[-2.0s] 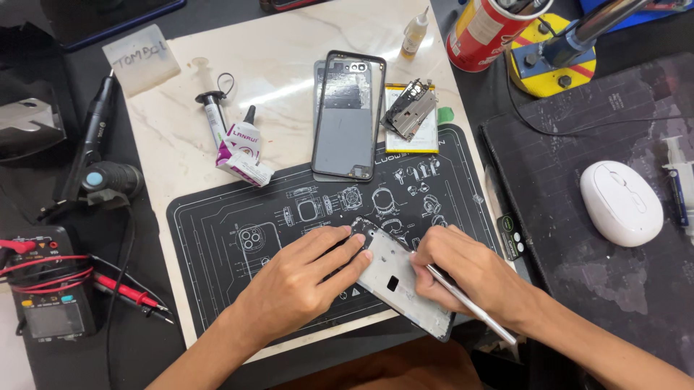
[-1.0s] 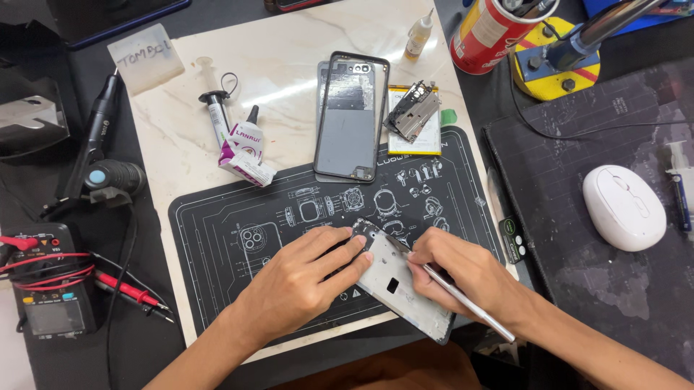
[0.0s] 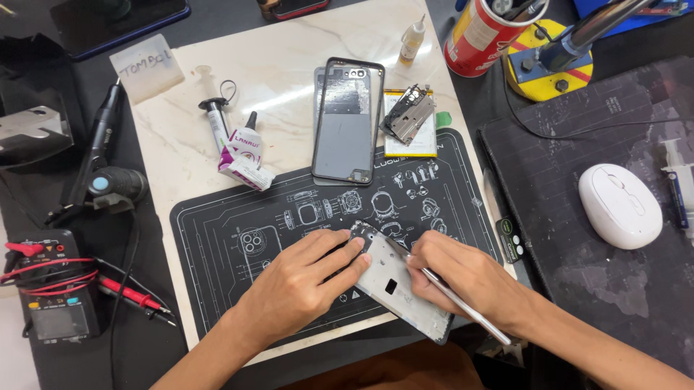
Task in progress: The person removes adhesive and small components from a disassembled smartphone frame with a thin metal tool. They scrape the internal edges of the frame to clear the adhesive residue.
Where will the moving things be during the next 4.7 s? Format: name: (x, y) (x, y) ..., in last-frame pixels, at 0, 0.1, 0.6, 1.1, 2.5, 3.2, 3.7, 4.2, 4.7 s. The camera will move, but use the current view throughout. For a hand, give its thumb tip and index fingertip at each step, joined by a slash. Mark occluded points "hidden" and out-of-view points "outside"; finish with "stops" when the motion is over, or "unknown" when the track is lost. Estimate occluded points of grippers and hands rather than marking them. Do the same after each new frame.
thin metal scraping knife: (452, 296) (453, 297) (452, 298) (454, 297) (463, 289) (455, 290) (450, 289) (449, 290) (455, 256)
right hand: (410, 279)/(415, 265) (410, 279)/(415, 265) (411, 278)/(416, 263) (410, 278)/(417, 266) (414, 270)/(423, 259) (409, 272)/(414, 258) (408, 274)/(413, 259) (407, 271)/(413, 258) (402, 261)/(400, 238)

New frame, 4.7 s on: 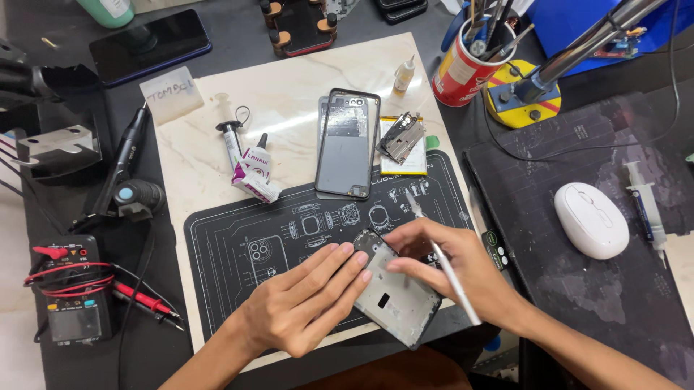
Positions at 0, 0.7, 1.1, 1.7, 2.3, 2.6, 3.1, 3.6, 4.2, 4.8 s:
silver phone midframe: (393, 290) (389, 294) (389, 289) (397, 291) (400, 284) (403, 272) (387, 261) (404, 287) (384, 298) (395, 300)
thin metal scraping knife: (444, 261) (417, 268) (438, 252) (425, 258) (432, 254) (463, 237) (504, 268) (498, 255) (494, 257) (486, 263)
left hand: (346, 289)/(364, 265) (345, 287)/(363, 262) (344, 283)/(359, 260) (348, 281)/(364, 258) (351, 279)/(365, 256) (347, 278)/(364, 258) (351, 301)/(376, 275) (382, 340)/(407, 306) (371, 334)/(385, 305) (403, 330)/(416, 293)
right hand: (396, 265)/(394, 246) (389, 254)/(395, 245) (401, 235)/(410, 241) (397, 242)/(402, 232) (393, 244)/(399, 238) (428, 223)/(445, 224) (473, 244)/(471, 229) (467, 240)/(465, 232) (464, 241)/(464, 230) (452, 250)/(454, 241)

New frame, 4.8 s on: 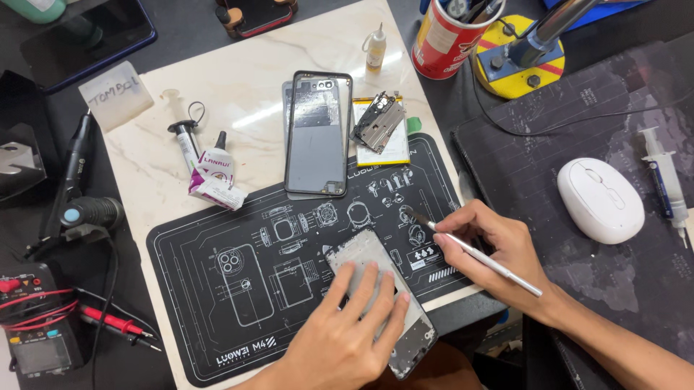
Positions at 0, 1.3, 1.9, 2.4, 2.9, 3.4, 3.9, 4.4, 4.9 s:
silver phone midframe: (380, 301) (390, 296) (391, 297) (362, 282) (359, 280) (350, 273) stops
thin metal scraping knife: (477, 253) (434, 291) (441, 274) (443, 276) (453, 314) (453, 333) (453, 324) (447, 318) (460, 317)
left hand: (389, 333)/(401, 292) (398, 336)/(399, 293) (391, 338)/(398, 292) (363, 316)/(369, 273) (349, 295)/(357, 268) (338, 289)/(346, 261) stops
right hand: (441, 241)/(442, 231) (401, 276)/(410, 263) (406, 268)/(411, 254) (411, 267)/(410, 250) (423, 297)/(425, 289) (427, 311)/(432, 306) (422, 308)/(425, 299) (421, 304)/(418, 291) (428, 297)/(440, 294)

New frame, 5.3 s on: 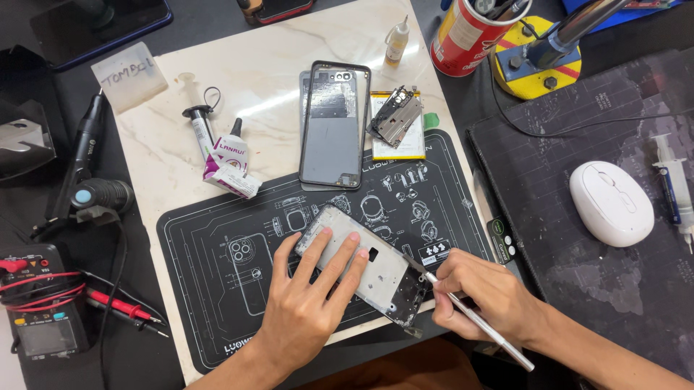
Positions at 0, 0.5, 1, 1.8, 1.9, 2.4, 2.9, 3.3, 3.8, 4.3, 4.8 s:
thin metal scraping knife: (470, 313) (468, 314) (467, 312) (463, 312) (458, 312) (456, 310) (468, 287) (480, 298) (466, 299) stops
right hand: (436, 294)/(449, 291) (434, 297)/(446, 290) (430, 294)/(441, 288) (427, 295)/(437, 286) (427, 294)/(437, 286) (424, 292)/(435, 286) (439, 272)/(439, 258) (433, 282)/(441, 272) (429, 287)/(432, 270) (423, 282)/(430, 270) (427, 279)/(432, 270)

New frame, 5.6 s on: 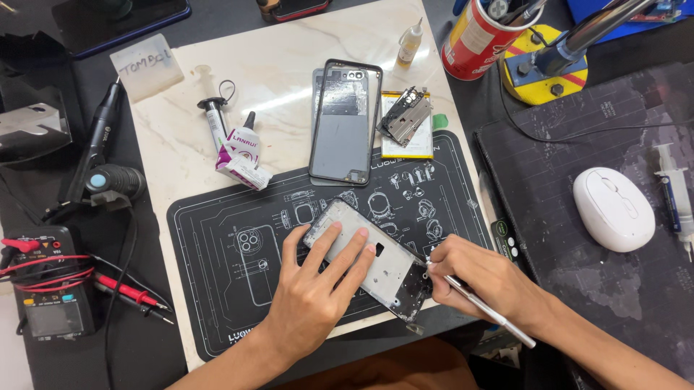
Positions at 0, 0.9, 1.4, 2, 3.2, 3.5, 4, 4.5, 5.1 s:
thin metal scraping knife: (473, 298) (461, 291) (454, 286) (468, 298) (465, 309) (461, 307) (466, 301) (459, 303) (457, 305)
right hand: (432, 282)/(442, 271) (422, 278)/(425, 262) (417, 275)/(418, 259) (419, 280)/(428, 270) (429, 291)/(437, 279) (424, 286)/(431, 275) (427, 280)/(433, 267) (422, 284)/(428, 271) (420, 284)/(427, 272)

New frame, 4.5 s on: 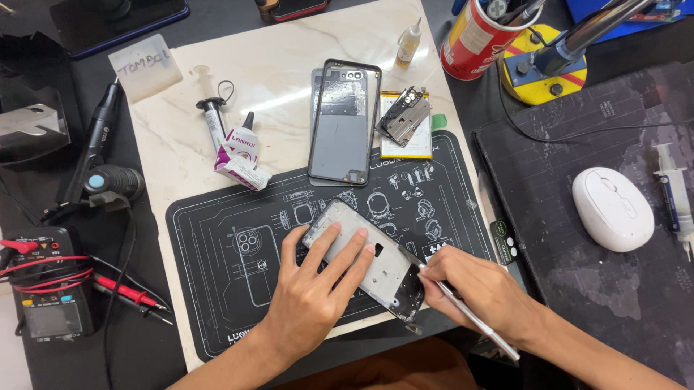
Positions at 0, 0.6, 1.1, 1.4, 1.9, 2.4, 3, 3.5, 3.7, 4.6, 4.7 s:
thin metal scraping knife: (460, 304) (457, 307) (455, 305) (455, 304) (455, 304) (450, 302) (442, 295) (442, 298) (448, 300) (450, 299) (444, 297)
right hand: (422, 286)/(429, 272) (420, 285)/(427, 273) (416, 285)/(425, 274) (417, 284)/(424, 272) (414, 283)/(423, 271) (412, 283)/(420, 268) (409, 280)/(417, 267) stops

